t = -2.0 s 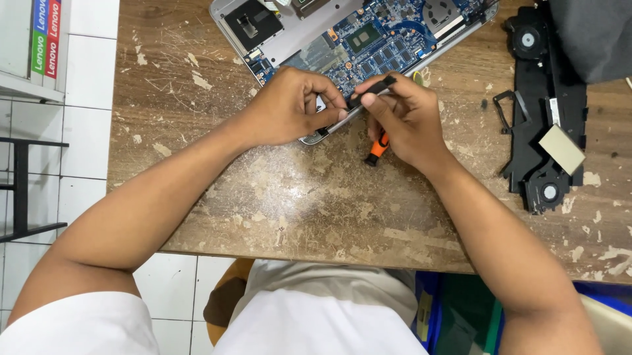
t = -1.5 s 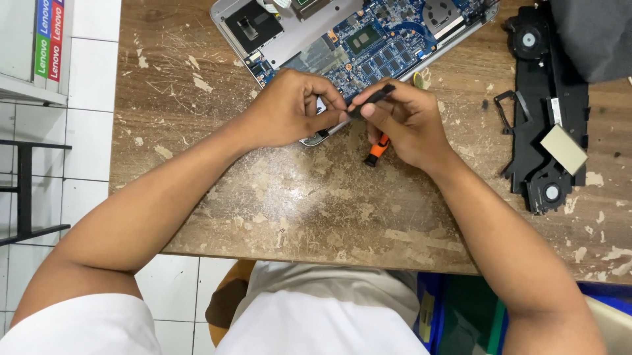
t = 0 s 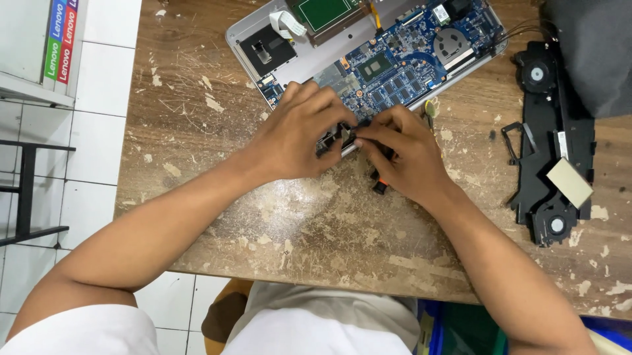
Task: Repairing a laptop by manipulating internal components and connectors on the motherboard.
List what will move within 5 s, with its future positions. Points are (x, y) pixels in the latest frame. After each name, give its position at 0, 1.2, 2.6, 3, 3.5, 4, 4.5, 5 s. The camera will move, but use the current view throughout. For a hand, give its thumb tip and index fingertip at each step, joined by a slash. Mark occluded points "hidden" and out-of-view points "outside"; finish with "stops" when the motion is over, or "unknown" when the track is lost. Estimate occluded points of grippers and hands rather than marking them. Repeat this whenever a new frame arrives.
left hand: (340, 142)/(348, 129) (352, 134)/(344, 135) (349, 137)/(352, 137) (352, 145)/(366, 127) (345, 151)/(367, 121) (337, 156)/(363, 138) (342, 152)/(347, 147) (336, 148)/(340, 148)

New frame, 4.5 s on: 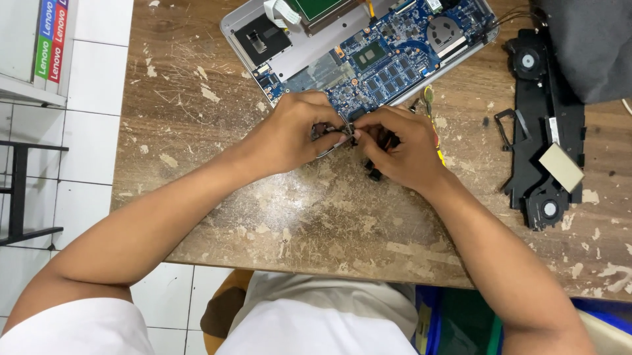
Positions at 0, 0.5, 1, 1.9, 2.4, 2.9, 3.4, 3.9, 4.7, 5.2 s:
black cable with small metal connector: (351, 131) (347, 130) (346, 129) (346, 131) (345, 133) (342, 132) (338, 131) (340, 132) (327, 140) (346, 144)
left hand: (339, 140)/(344, 134) (334, 136)/(337, 136) (339, 136)/(339, 137) (338, 135)/(341, 135) (339, 138)/(334, 139) (351, 140)/(338, 137) (316, 140)/(342, 120) (329, 139)/(336, 95) (315, 145)/(346, 109) (330, 153)/(331, 149)
right hand: (360, 130)/(354, 127) (354, 130)/(349, 130) (354, 130)/(348, 128) (356, 128)/(348, 131) (351, 130)/(348, 128) (338, 141)/(345, 126) (344, 138)/(339, 122) (332, 137)/(331, 132) (332, 138)/(333, 142) (342, 148)/(344, 136)

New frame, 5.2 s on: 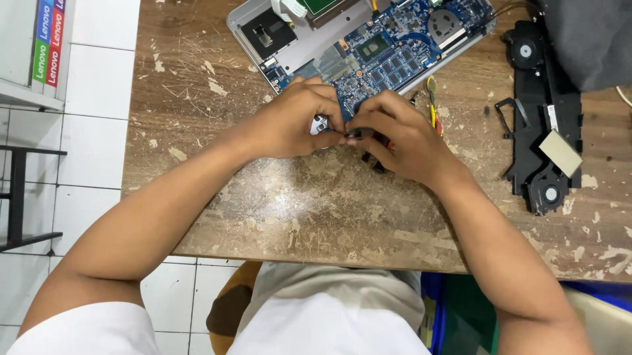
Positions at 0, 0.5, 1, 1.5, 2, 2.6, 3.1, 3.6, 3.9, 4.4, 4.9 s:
left hand: (338, 144)/(339, 140) (340, 139)/(340, 138) (341, 139)/(344, 138) (340, 138)/(347, 138) (343, 141)/(351, 135) (353, 141)/(359, 116) (353, 137)/(359, 113) stops
right hand: (350, 138)/(352, 126) (361, 126)/(359, 128) (367, 127)/(360, 127) (372, 121)/(360, 125) (367, 135)/(362, 113) (366, 132)/(370, 115) (366, 128)/(370, 116) (373, 122)/(378, 108) (368, 133)/(362, 126) (362, 135)/(360, 130) (362, 131)/(358, 124)

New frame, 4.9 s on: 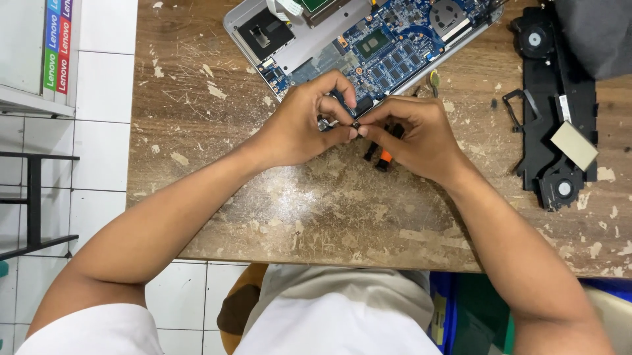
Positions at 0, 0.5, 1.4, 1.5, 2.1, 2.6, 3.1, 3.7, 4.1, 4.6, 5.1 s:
black tape strip: (370, 152) (370, 152) (370, 152) (370, 152) (370, 152) (370, 152) (376, 149) (383, 140) (376, 143) (378, 122) (372, 147)
right hand: (362, 130)/(357, 123) (364, 129)/(360, 113) (360, 131)/(357, 121) (360, 132)/(357, 123) (368, 125)/(360, 114) (383, 147)/(375, 138) (382, 153)/(373, 143) (378, 154)/(371, 141) (365, 143)/(364, 137) (370, 124)/(367, 119) (365, 149)/(363, 145)

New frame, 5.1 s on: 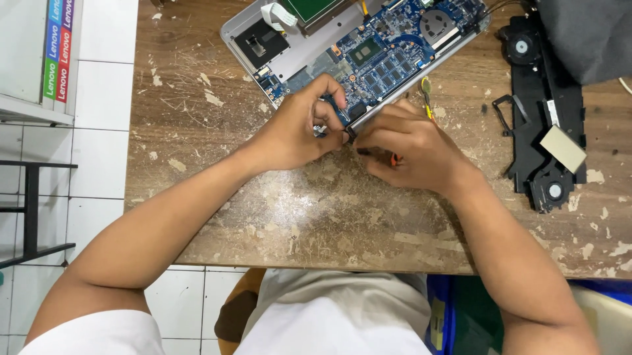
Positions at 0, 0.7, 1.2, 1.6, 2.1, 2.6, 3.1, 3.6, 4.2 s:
black tape strip: (366, 152) (370, 154) (366, 146) (368, 136) (364, 143) (367, 151) (367, 145) (364, 139) (371, 149)
right hand: (360, 154)/(358, 150) (360, 157)/(361, 156) (359, 147)/(356, 143) (361, 134)/(356, 132) (358, 145)/(353, 142) (357, 155)/(354, 152) (358, 139)/(351, 139) (362, 137)/(356, 136) (359, 151)/(360, 148)

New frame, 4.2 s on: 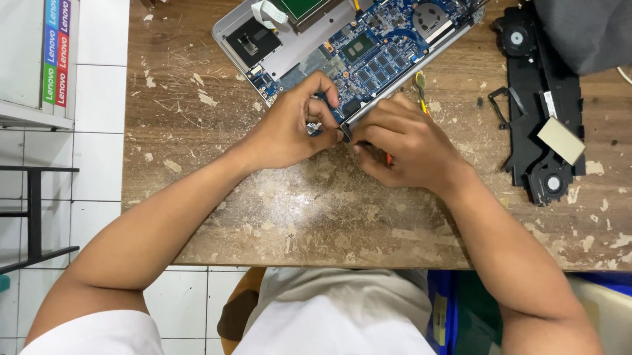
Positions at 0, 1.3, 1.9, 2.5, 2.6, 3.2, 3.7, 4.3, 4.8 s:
right hand: (352, 148)/(354, 145) (343, 131)/(340, 126) (349, 138)/(353, 137) (344, 146)/(346, 143) (341, 146)/(339, 137) (346, 145)/(344, 141) (350, 137)/(343, 132) (351, 152)/(347, 146) (352, 139)/(342, 137)

